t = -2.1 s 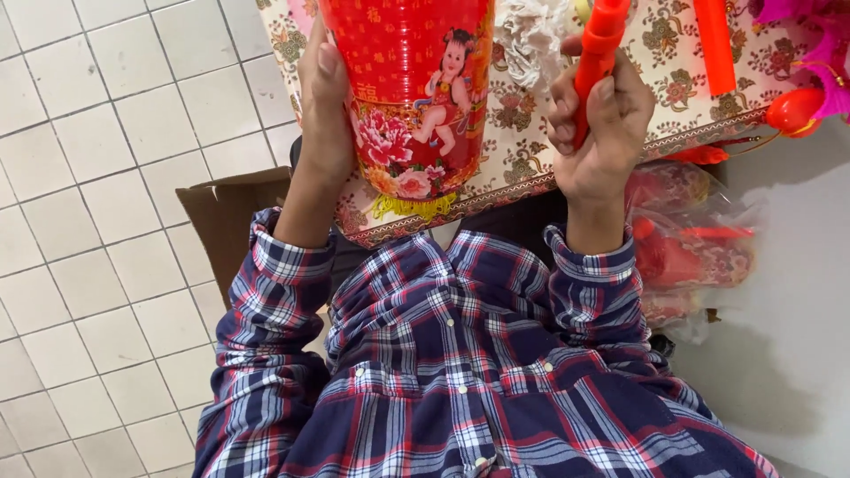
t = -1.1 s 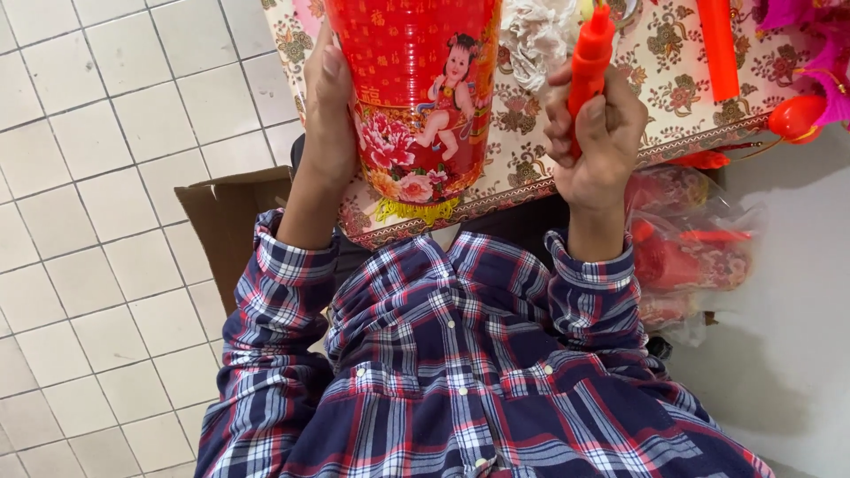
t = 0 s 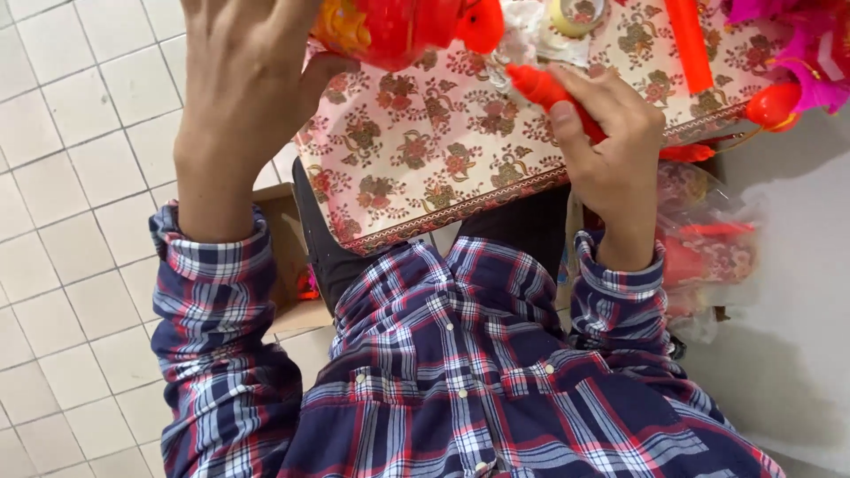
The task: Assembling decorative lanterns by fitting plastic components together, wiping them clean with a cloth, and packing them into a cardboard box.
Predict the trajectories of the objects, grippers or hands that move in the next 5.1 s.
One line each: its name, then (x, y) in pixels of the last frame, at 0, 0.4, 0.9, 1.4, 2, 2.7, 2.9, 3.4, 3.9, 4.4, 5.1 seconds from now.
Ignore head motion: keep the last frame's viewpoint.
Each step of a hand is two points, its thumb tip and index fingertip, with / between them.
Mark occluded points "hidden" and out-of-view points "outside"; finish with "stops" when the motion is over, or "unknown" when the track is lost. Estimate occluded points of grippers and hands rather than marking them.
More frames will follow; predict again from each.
red printed lantern with yellow fringe: (379, 20) (408, 18) (414, 29) stops
red plastic handle tube: (582, 117) (561, 135) (544, 156) (495, 155) (501, 148) (485, 153) (494, 161) (489, 160) (491, 160) (480, 156) (516, 147)
red plastic handle cap: (529, 81) (500, 120) (479, 146) (440, 153) (447, 148) (444, 150) (449, 154) (446, 152) (446, 153) (443, 148) (435, 143)
left hand: (353, 53)/outside (371, 46)/outside (484, 186)/(468, 130) (455, 161)/(436, 139) (455, 142)/(449, 128) (461, 155)/(439, 136) (465, 161)/(443, 137) (459, 158)/(440, 137) (458, 151)/(439, 136) (457, 152)/(440, 130) (448, 145)/(432, 131)
right hand: (559, 102)/(553, 67) (529, 137)/(532, 108) (513, 146)/(504, 134) (475, 168)/(485, 147) (464, 168)/(470, 109) (464, 156)/(460, 132) (463, 169)/(472, 137) (457, 167)/(460, 130) (456, 167)/(465, 136) (449, 164)/(456, 123) (484, 149)/(496, 126)

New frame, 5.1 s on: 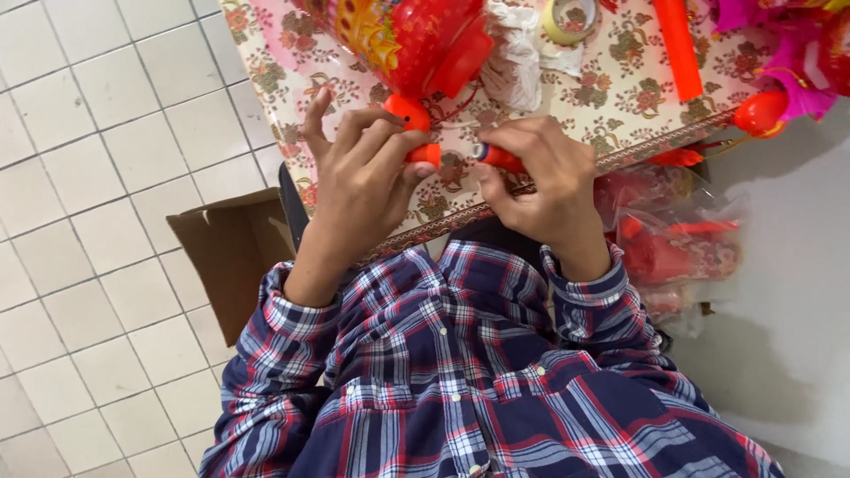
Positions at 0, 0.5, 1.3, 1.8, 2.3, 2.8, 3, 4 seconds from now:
red plastic handle tube: (507, 159) (603, 19) (644, 1) (580, 57) (516, 114) (451, 171) (436, 178) (453, 176)
red plastic handle cap: (425, 157) (419, 156) (414, 161) (414, 162) (413, 158) (419, 170) (418, 172) (414, 175)
blue and white battery: (482, 151) (579, 18) (574, 8) stops
left hand: (438, 160)/(422, 144) (429, 159)/(418, 147) (419, 167)/(415, 152) (422, 168)/(414, 150) (423, 168)/(414, 143) (432, 182)/(422, 154) (434, 185)/(419, 158) (428, 169)/(422, 160)
right hand: (475, 161)/(486, 138) (584, 23)/(585, 4) (637, 8)/outside (568, 18)/(572, 0) outside (444, 183)/(449, 155) (433, 179)/(439, 165) (462, 177)/(441, 143)

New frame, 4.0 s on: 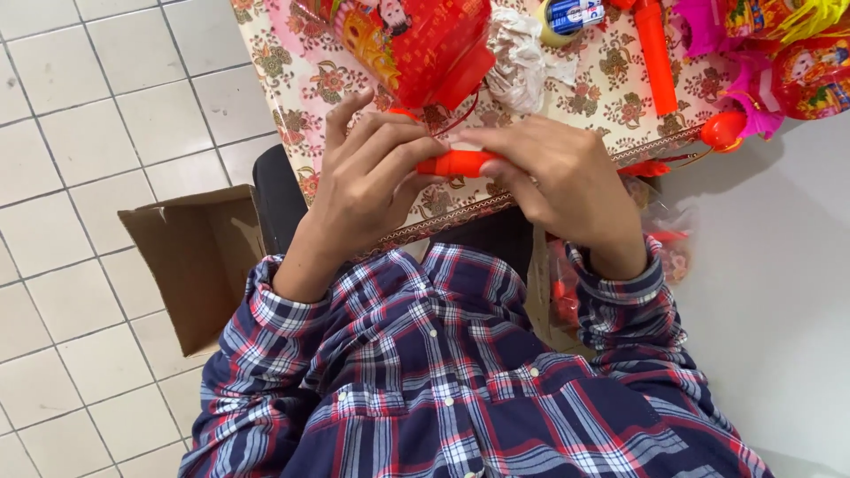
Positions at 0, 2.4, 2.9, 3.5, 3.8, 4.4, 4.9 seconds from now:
red printed lantern with yellow fringe: (405, 40) hidden (365, 66) (364, 79) (379, 83) (383, 102) (362, 78)
red plastic handle tube: (475, 163) (678, 150) (555, 120) (496, 172) stops
red plastic handle cap: (430, 163) (574, 116) (457, 78) hidden hidden hidden hidden
white cloth: (521, 64) (521, 64) (521, 64) (496, 45) (522, 59) (449, 50) (397, 153)
right hand: (479, 167)/(460, 132) (606, 141)/(574, 113) (462, 91)/(474, 84) (486, 82)/(500, 18) (535, 50)/(520, 56) (407, 88)/outside (382, 200)/(346, 195)

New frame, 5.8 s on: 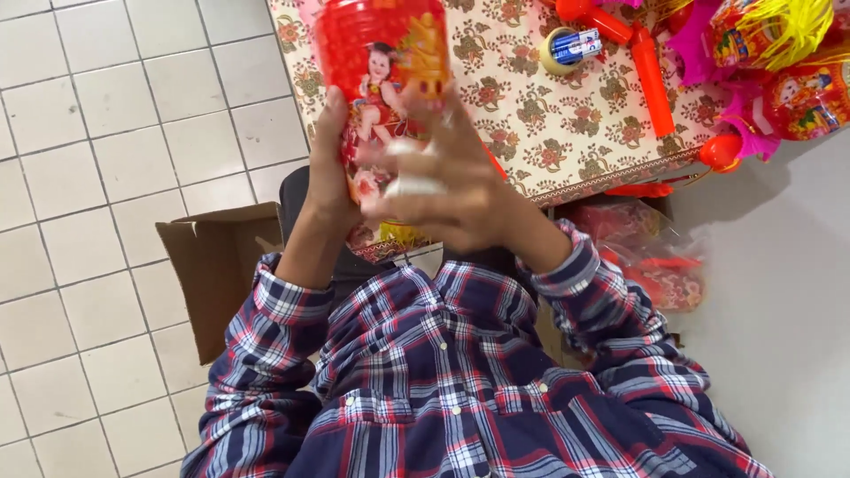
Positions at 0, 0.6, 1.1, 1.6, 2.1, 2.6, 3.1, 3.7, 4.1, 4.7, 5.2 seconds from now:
red printed lantern with yellow fringe: (388, 106) (438, 115) (419, 120) (390, 111) (412, 112) (415, 114) (402, 85) (419, 109) (404, 116) (417, 118) (358, 88)
white cloth: (412, 170) (507, 38) (473, 70) (439, 136) (452, 70) (477, 47) (421, 185) (477, 57) (448, 137) (470, 68) (408, 176)
left hand: (339, 94)/(401, 87) (379, 124)/(384, 69) (390, 122)/(409, 89) (340, 95)/(397, 84) (375, 115)/(396, 81) (378, 119)/(403, 98) (368, 106)/(390, 77) (375, 121)/(378, 77) (347, 122)/(392, 112) (374, 118)/(394, 87) (301, 106)/(362, 86)
right hand: (399, 197)/(377, 172) (497, 48)/outside (441, 113)/(435, 56) (420, 156)/(412, 104) (435, 81)/(467, 1) (483, 45)/outside (409, 176)/(404, 139) (480, 59)/outside (454, 117)/(428, 66) (474, 71)/outside (416, 139)/(382, 95)

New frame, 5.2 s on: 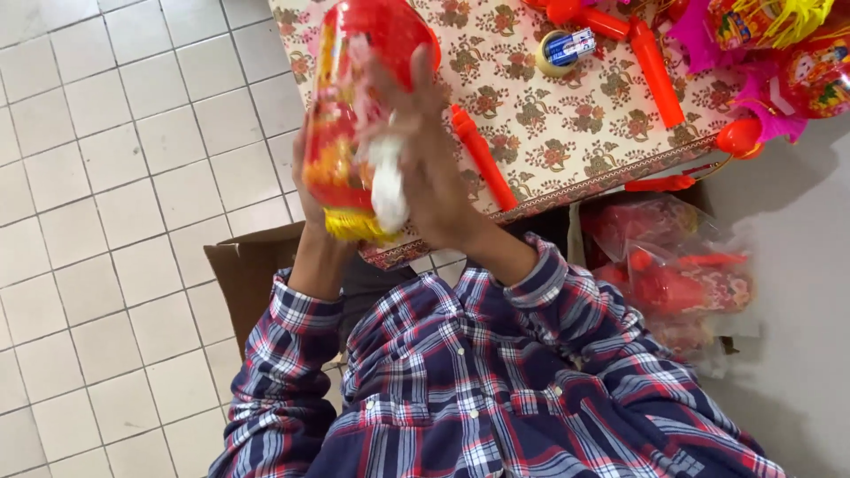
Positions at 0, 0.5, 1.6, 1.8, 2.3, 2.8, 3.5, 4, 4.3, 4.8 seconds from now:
red printed lantern with yellow fringe: (359, 109) (391, 131) (400, 136) (395, 121) (434, 156) (401, 103) (427, 133) (440, 97) (419, 131) (385, 105)
white cloth: (386, 179) (414, 154) (417, 156) (398, 190) (468, 98) (437, 189) (440, 115) (396, 177) (424, 70) (487, 104)
left hand: (308, 129)/(363, 106) (361, 154)/(379, 109) (341, 126)/(374, 80) (363, 146)/(378, 89) (393, 161)/(395, 92) (346, 128)/(410, 100) (456, 164)/(386, 77) (433, 194)/(361, 135) (455, 187)/(336, 152) (395, 183)/(312, 122)
right hand: (402, 148)/(373, 112) (396, 134)/(380, 89) (404, 138)/(373, 117) (387, 239)/(348, 195) (466, 63)/(434, 41) (436, 197)/(388, 144) (436, 89)/(412, 51) (398, 148)/(374, 111) (421, 48)/(423, 54) (485, 35)/(487, 32)

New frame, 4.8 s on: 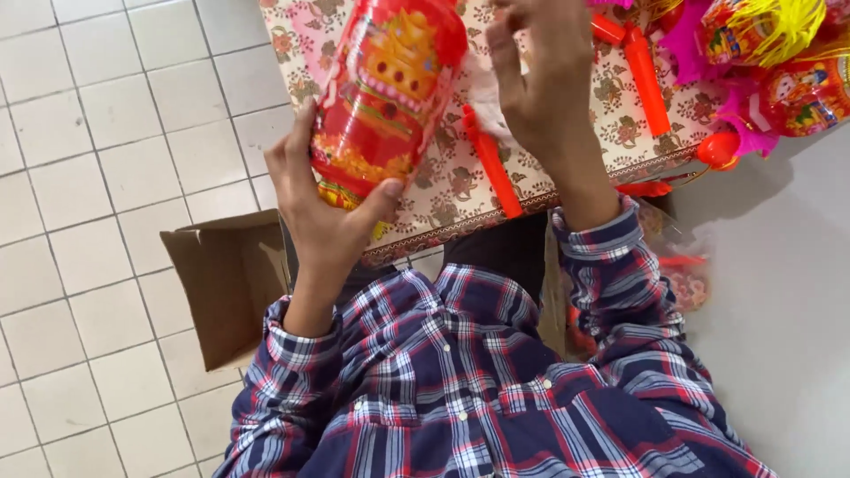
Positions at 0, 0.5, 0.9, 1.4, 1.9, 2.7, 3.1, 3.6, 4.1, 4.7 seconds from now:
red printed lantern with yellow fringe: (388, 96) (380, 85) (388, 84) (386, 107) (484, 115) (650, 170) (624, 182) (604, 181) (615, 181) (637, 229)
red plastic handle tube: (499, 179) (499, 179) (492, 162) (480, 123) (524, 145) (672, 193) (638, 193) hidden hidden (650, 246)
red plastic handle cap: (473, 125) (473, 125) (468, 121) (477, 39) (513, 80) (695, 178) hidden hidden hidden hidden
white cloth: (489, 100) (503, 111) (379, 143) stops
left hand: (395, 180)/(306, 109) (367, 164)/(301, 102) (364, 177)/(308, 118) (383, 225)/(345, 132) (432, 188)/(393, 107) (645, 190)/(627, 135) (606, 217)/(602, 163) (575, 216)/(574, 168) (576, 208)/(585, 170) (507, 213)/(511, 201)
right hand: (498, 28)/(499, 25) (506, 105)/(503, 85) (470, 168)/(489, 134) (469, 117)/(503, 68) (515, 159)/(528, 106) (657, 199)/(691, 193) (616, 219)/(619, 209) (602, 208)/(613, 202) (605, 205)/(633, 195) (562, 187)/(543, 181)

